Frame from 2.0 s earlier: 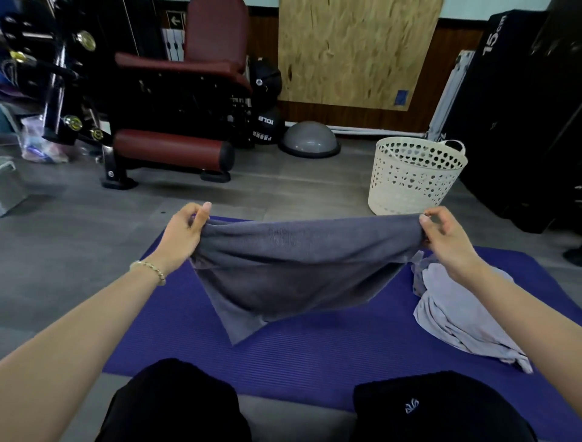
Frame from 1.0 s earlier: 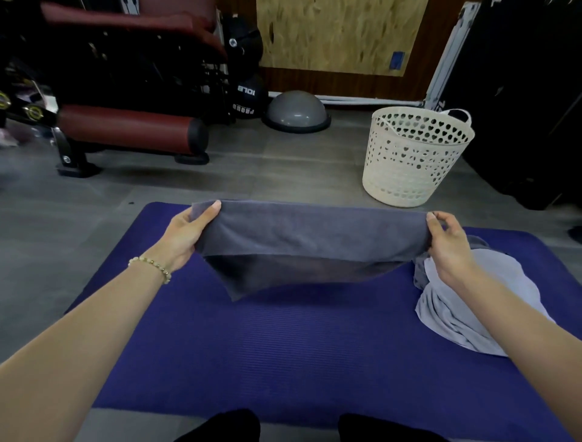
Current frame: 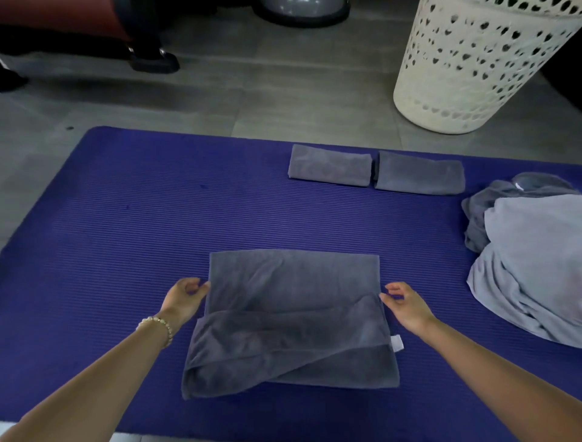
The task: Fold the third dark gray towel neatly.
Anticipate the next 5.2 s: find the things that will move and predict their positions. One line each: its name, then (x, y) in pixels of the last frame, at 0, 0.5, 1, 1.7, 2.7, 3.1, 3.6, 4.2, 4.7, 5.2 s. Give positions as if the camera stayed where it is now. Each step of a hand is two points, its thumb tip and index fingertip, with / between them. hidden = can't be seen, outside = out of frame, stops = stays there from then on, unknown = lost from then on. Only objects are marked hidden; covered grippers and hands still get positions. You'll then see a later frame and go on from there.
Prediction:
dark gray towel: (293, 321) (292, 322) (292, 319) (295, 308) (295, 303) (293, 304) (295, 306) (331, 303) (338, 305) (345, 310)
left hand: (212, 281)/(199, 280) (217, 268)/(213, 271) (231, 279)/(221, 270) (222, 264)/(219, 271) (208, 311)/(208, 322) (196, 309)/(203, 323) (220, 296)/(207, 303) (332, 280)/(331, 263) (333, 314)/(319, 275) (335, 271)/(326, 245)
right hand: (379, 293)/(384, 287) (374, 263)/(377, 267) (361, 270)/(368, 269) (370, 272)/(374, 274) (371, 316)/(383, 324) (388, 314)/(391, 335) (336, 315)/(342, 286) (368, 285)/(348, 299) (367, 288)/(368, 295) (383, 298)/(383, 306)

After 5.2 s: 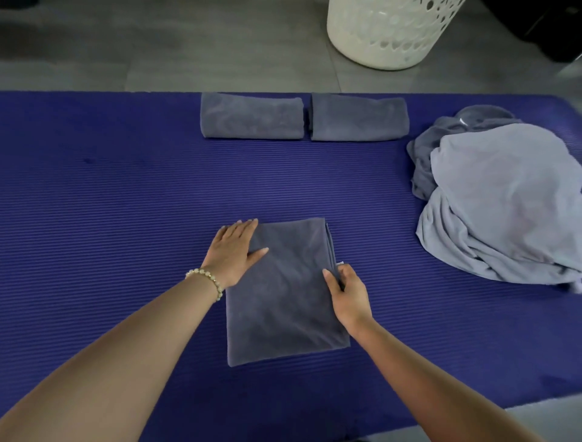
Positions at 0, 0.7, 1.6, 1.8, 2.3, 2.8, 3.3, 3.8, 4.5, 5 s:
dark gray towel: (285, 290) (285, 297) (215, 256) (220, 272) (225, 264) (212, 286) (222, 283) (227, 278) (227, 279) (239, 185)
left hand: (267, 246)/(254, 216) (280, 260)/(271, 255) (162, 269)/(148, 236) (178, 299)/(157, 261) (208, 341)/(207, 291) (195, 308)/(170, 319) (168, 278)/(158, 308) (169, 265)/(165, 295) (173, 265)/(179, 285) (188, 175)/(193, 185)
right hand: (326, 269)/(327, 277) (322, 272)/(325, 274) (268, 247)/(275, 236) (276, 282)/(286, 257) (242, 322)/(236, 271) (239, 308)/(262, 307) (257, 258)/(257, 258) (271, 259)/(287, 255) (269, 268)/(283, 281) (284, 174)/(285, 177)

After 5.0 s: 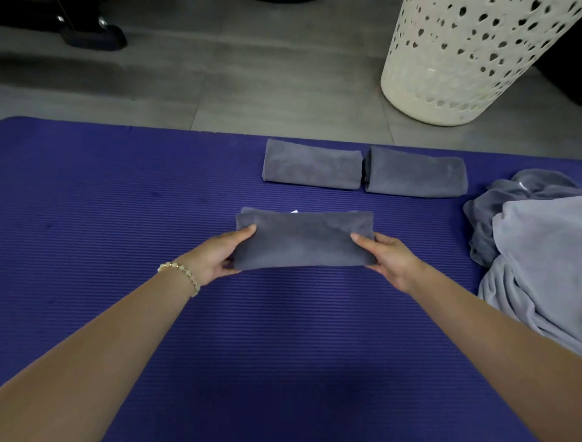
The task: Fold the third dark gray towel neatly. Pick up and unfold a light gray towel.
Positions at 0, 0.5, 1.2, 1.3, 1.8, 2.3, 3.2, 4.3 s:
dark gray towel: (304, 240) (311, 205) stops
light gray towel with logo: (514, 301) (514, 301) (514, 301) (514, 301) (514, 301) (526, 318) (485, 344) hidden
left hand: (258, 227)/(259, 235) (266, 202)/(265, 190) (304, 235)/(291, 218) (328, 271)/(317, 250) (403, 357)/(378, 317) (399, 342)/(376, 310) (369, 294)/(392, 323) unknown
right hand: (351, 234)/(347, 234) (351, 201)/(353, 201) (385, 245)/(397, 230) (401, 265)/(413, 247) (488, 339)/(513, 318) (512, 330)/(524, 332) (394, 329)/(396, 335) unknown

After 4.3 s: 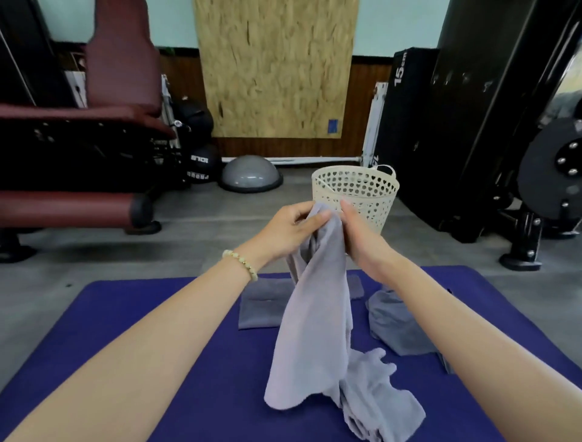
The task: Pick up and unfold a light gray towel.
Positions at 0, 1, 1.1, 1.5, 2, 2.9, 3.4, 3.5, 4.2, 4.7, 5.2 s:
light gray towel with logo: (314, 314) (165, 351) (176, 369) (216, 390) (235, 376) (235, 376) (235, 376) (235, 376) (222, 400) (254, 373) (312, 369)
light gray towel: (377, 396) (377, 396) (377, 396) (345, 408) (345, 412) (406, 343) (421, 321) stops
left hand: (330, 212)/(335, 222) (140, 190)/(102, 222) (167, 237)/(140, 264) (218, 321)/(218, 328) (309, 379)/(305, 370) (372, 318)/(382, 323) (317, 351)/(311, 344) (306, 355)/(302, 347) (235, 374)/(227, 388) (294, 328)/(300, 327) (353, 319)/(343, 331)
right hand: (329, 197)/(314, 208) (191, 252)/(204, 257) (210, 288)/(236, 292) (281, 337)/(285, 340) (344, 388)/(385, 398) (404, 311)/(411, 309) (397, 327)/(416, 317) (380, 331)/(396, 320) (270, 383)/(276, 397) (316, 322)/(312, 333) (338, 373)/(338, 373)

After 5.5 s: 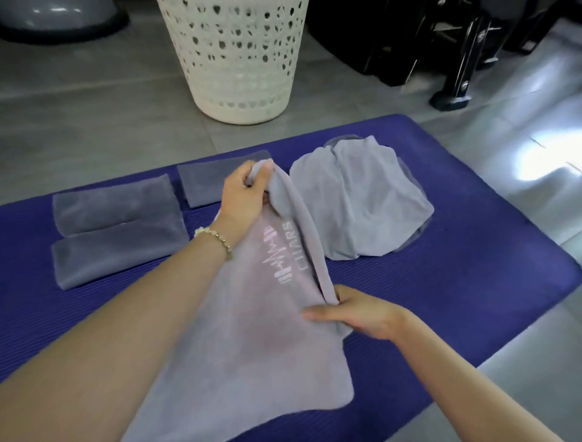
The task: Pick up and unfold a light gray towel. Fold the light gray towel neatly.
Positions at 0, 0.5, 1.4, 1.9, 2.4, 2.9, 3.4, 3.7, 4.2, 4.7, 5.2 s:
light gray towel with logo: (255, 342) (230, 307) (219, 345) (212, 359) (197, 376) (81, 431) outside outside outside outside outside
left hand: (269, 164)/(267, 185) (297, 302)/(281, 279) (305, 375)/(303, 377) (234, 357)/(231, 355) outside outside outside outside outside outside outside
right hand: (302, 320)/(295, 314) (373, 309)/(380, 320) (391, 316)/(390, 321) (350, 321)/(372, 298) (156, 369)/(173, 326) outside/(18, 441) outside outside outside outside outside

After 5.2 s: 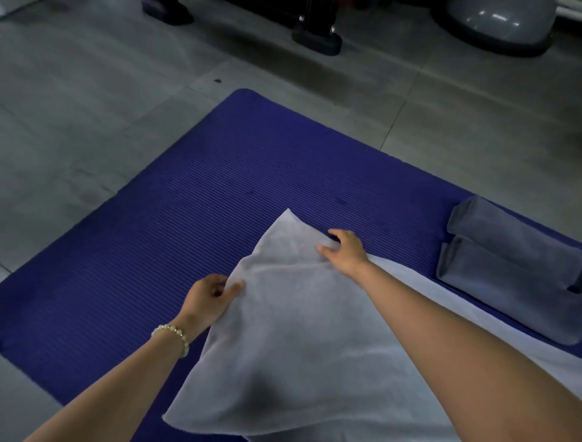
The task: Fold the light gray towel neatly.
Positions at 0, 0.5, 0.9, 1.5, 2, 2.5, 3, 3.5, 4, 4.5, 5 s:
light gray towel with logo: (350, 355) (367, 376) (456, 406) outside outside outside outside outside outside outside outside
left hand: (242, 278)/(236, 286) (235, 315)/(228, 323) (225, 347)/(224, 347) (488, 413)/(470, 388) outside outside outside outside (488, 354)/(494, 399) outside (493, 402)/(476, 408)
right hand: (318, 246)/(329, 232) (353, 255)/(358, 244) (395, 375)/(398, 347) outside outside outside outside outside outside outside outside

